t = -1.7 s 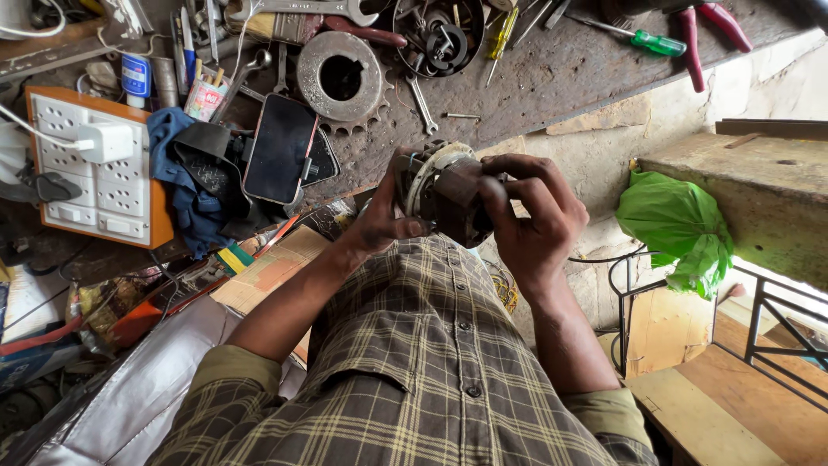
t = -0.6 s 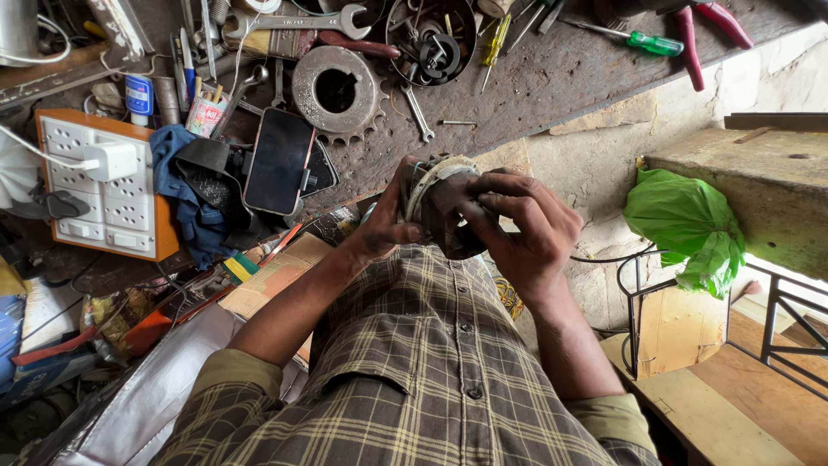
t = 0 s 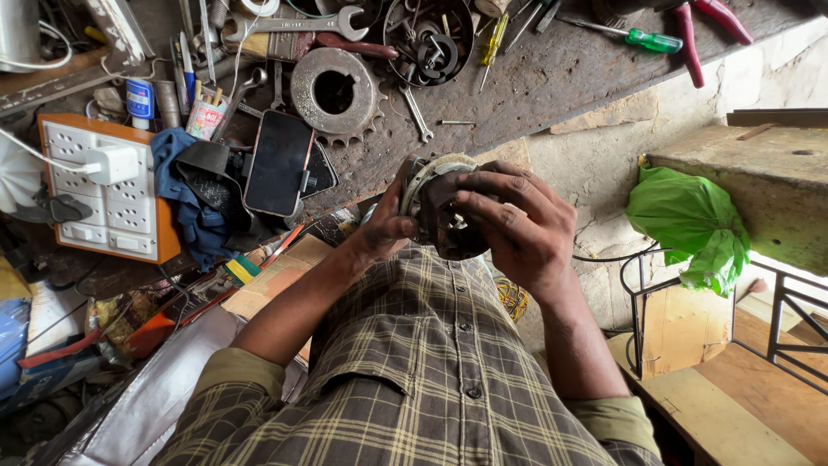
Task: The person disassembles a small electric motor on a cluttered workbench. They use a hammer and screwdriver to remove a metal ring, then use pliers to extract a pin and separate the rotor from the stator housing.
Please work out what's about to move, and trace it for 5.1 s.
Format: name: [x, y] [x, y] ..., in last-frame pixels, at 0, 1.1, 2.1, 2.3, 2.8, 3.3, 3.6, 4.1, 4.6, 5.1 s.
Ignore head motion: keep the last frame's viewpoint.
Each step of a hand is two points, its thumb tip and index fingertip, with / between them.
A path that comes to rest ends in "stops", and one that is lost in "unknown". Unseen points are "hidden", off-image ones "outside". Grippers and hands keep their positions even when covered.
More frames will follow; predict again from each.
dark laminated stator core: [455, 216] [458, 215] [456, 217] [455, 216] [462, 208] [493, 189] [518, 192] [505, 190] [476, 199] [478, 208]
round pale motor end housing: [424, 188] [428, 185] [426, 186] [424, 186] [427, 182] [439, 174] [453, 181] [449, 177] [437, 180] [442, 184]
left hand: [418, 232]/[441, 159] [415, 222]/[443, 153] [411, 217]/[444, 154] [409, 216]/[448, 155] [421, 231]/[436, 155] [430, 240]/[434, 148] [439, 244]/[445, 148] [444, 244]/[443, 150] stops
right hand: [464, 211]/[469, 193] [452, 210]/[478, 190] [453, 203]/[474, 189] [457, 212]/[465, 189] [445, 241]/[491, 169] [473, 221]/[535, 174] [499, 226]/[556, 177] [489, 218]/[543, 169] [512, 211]/[522, 176] [522, 194]/[529, 198]

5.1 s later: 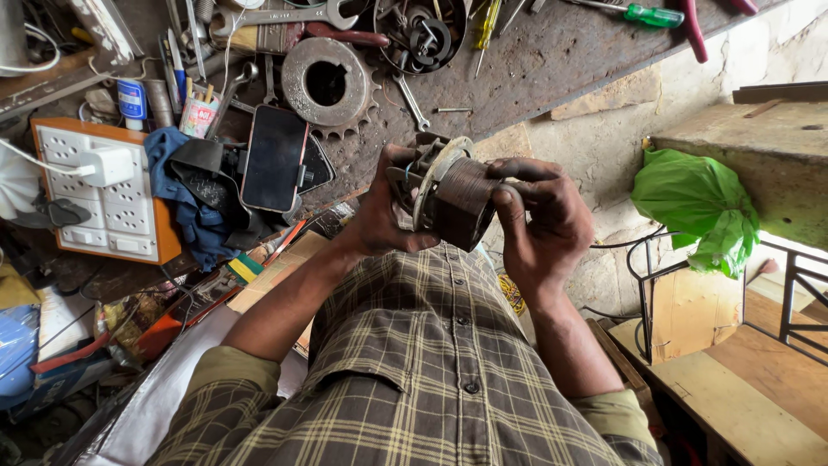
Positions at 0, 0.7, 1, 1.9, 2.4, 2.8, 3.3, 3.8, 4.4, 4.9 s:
dark laminated stator core: [463, 203] [462, 197] [462, 200] [355, 200] [373, 192] [372, 176] [371, 171] [388, 151] [399, 146] [402, 148]
round pale motor end housing: [428, 180] [425, 174] [428, 176] [362, 155] [369, 141] [367, 129] [361, 132] [347, 149] [354, 157] [355, 162]
long thin bolt: [452, 110] [452, 110] [452, 110] [452, 110] [462, 117] [387, 215] [368, 220] [382, 185] [391, 174] [399, 173]
left hand: [434, 243]/[418, 157] [429, 230]/[422, 148] [427, 229]/[428, 151] [332, 199]/[361, 143] [338, 200]/[367, 138] [332, 191]/[376, 143] [328, 188]/[368, 140] [333, 163]/[393, 142] [335, 153]/[395, 149] [335, 160]/[401, 158]
right hand: [503, 188]/[511, 192] [488, 188]/[502, 178] [485, 182]/[500, 175] [432, 177]/[426, 138] [444, 111]/[448, 101] [395, 223]/[411, 202] [382, 234]/[391, 226] [386, 203]/[390, 191] [403, 199]/[403, 185] [413, 197]/[412, 184]

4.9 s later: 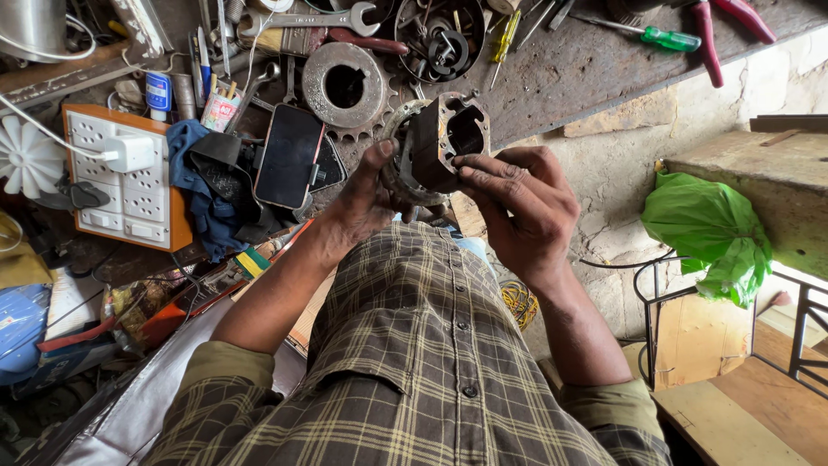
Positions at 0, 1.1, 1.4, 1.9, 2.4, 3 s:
dark laminated stator core: [450, 140] [449, 146] [457, 142] [461, 144] [460, 154] [471, 151]
round pale motor end housing: [402, 150] [404, 140] [408, 139] [412, 143] [413, 145] [420, 147]
long thin bolt: [452, 160] [445, 171] [460, 167] [466, 165] [464, 179] hidden
left hand: [389, 145]/[444, 151] [401, 163]/[426, 123] [404, 164]/[419, 116] [407, 172]/[423, 119] [416, 178]/[431, 123] [433, 198]/[430, 111]
right hand: [462, 185]/[466, 171] [452, 196]/[461, 175] [465, 192]/[468, 174] [469, 184]/[475, 171] [474, 201]/[472, 183] [488, 191]/[518, 172]

